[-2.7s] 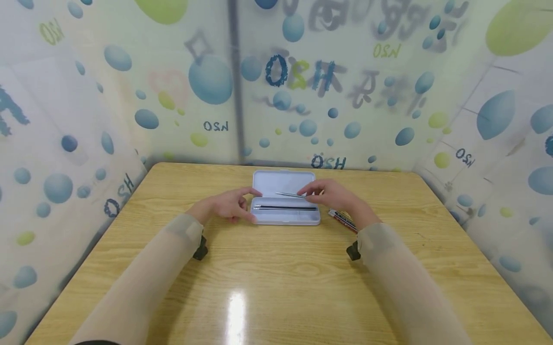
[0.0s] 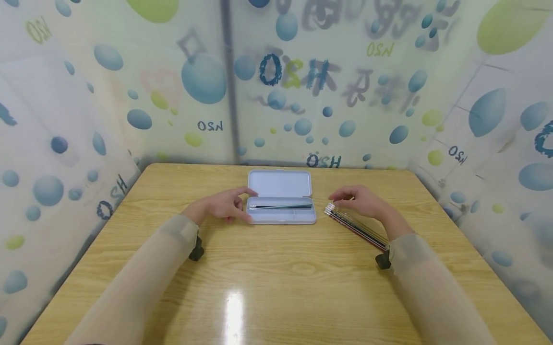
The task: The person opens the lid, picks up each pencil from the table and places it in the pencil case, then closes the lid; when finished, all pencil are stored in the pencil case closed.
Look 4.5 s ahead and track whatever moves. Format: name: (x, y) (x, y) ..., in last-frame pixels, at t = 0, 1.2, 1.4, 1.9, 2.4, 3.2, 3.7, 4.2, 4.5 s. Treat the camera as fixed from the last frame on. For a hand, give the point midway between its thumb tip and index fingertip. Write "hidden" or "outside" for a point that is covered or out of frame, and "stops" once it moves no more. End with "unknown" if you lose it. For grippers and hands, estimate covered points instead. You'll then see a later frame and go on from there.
yellow striped pencil: hidden (359, 222) (359, 221) (360, 219) (360, 219) (359, 214) (348, 203) (323, 199) (307, 200)
right hand: (328, 201) (348, 215) (348, 215) (347, 214) (347, 214) (349, 210) (339, 200) (314, 199) (295, 199)

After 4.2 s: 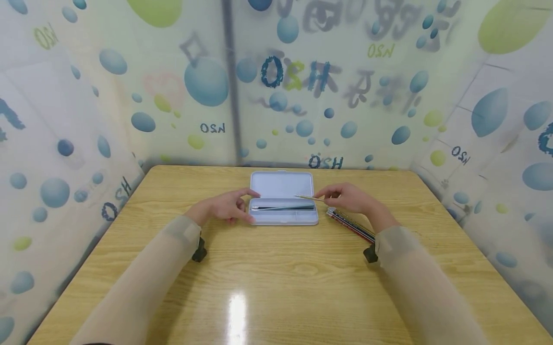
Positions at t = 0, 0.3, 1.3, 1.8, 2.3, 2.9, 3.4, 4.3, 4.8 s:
yellow striped pencil: (325, 200) (309, 200) (283, 206) stops
right hand: (316, 200) (297, 200) (275, 204) (276, 202) (293, 199) (326, 205) (348, 211) (350, 217) (351, 218)

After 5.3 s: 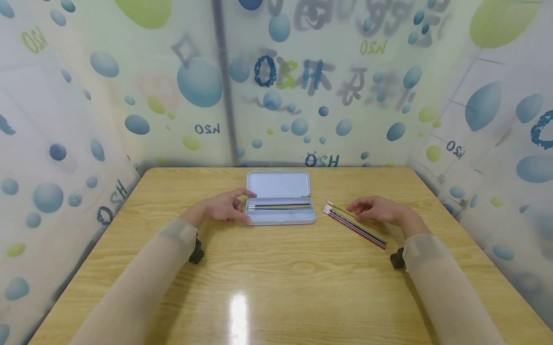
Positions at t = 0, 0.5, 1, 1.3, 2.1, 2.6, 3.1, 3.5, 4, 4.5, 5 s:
yellow striped pencil: (357, 218) (357, 217) (357, 213) (356, 211) (340, 200) (320, 197) (299, 199) (287, 202) (280, 204) stops
right hand: (347, 215) (347, 214) (348, 212) (349, 209) (332, 198) (314, 197) (294, 200) (285, 202) (277, 204) (272, 205) (277, 203)

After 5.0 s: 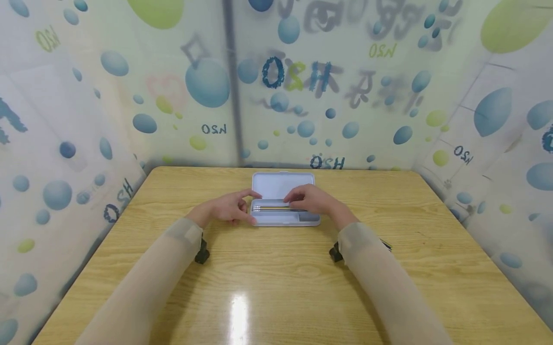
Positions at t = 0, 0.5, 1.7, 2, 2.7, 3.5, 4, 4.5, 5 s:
yellow striped pencil: (362, 226) (362, 226) (362, 226) (362, 225) (363, 225) (362, 221) (364, 219) (360, 208) (342, 201)
right hand: (283, 204) (307, 204) (351, 219) (350, 220) (351, 220) (352, 218) (355, 216) (350, 205) (332, 198)

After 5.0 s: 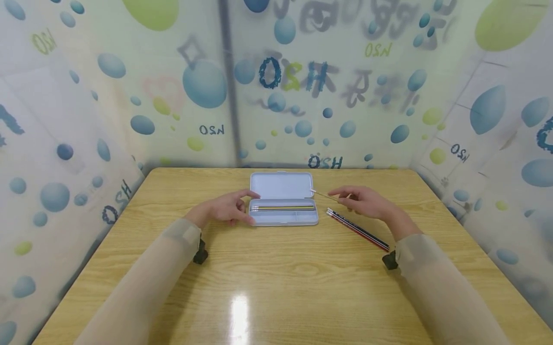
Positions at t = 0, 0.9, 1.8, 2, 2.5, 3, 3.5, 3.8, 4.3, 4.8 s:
yellow striped pencil: (340, 200) (301, 199) (282, 205) stops
right hand: (329, 197) (294, 201) (278, 204) (276, 204) (277, 204) (300, 202) (330, 206) (341, 213) (347, 219) (348, 221)

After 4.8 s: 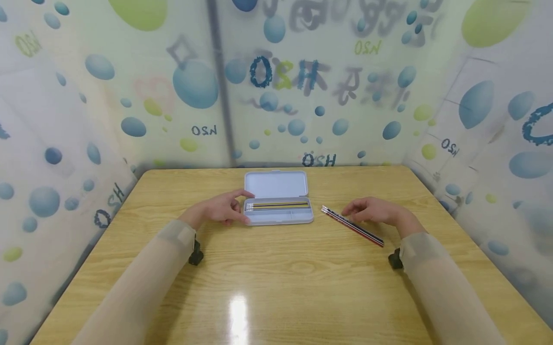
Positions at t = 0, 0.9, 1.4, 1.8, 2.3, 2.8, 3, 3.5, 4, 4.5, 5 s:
black striped pencil: (353, 223) (354, 218) (354, 215) (354, 208) (344, 201) (330, 199) (321, 196) (300, 197) (284, 200) (278, 203) (277, 204)
right hand: (342, 218) (342, 216) (344, 214) (344, 206) (334, 198) (319, 198) (313, 197) (293, 198) (280, 203) (272, 204) (270, 204)

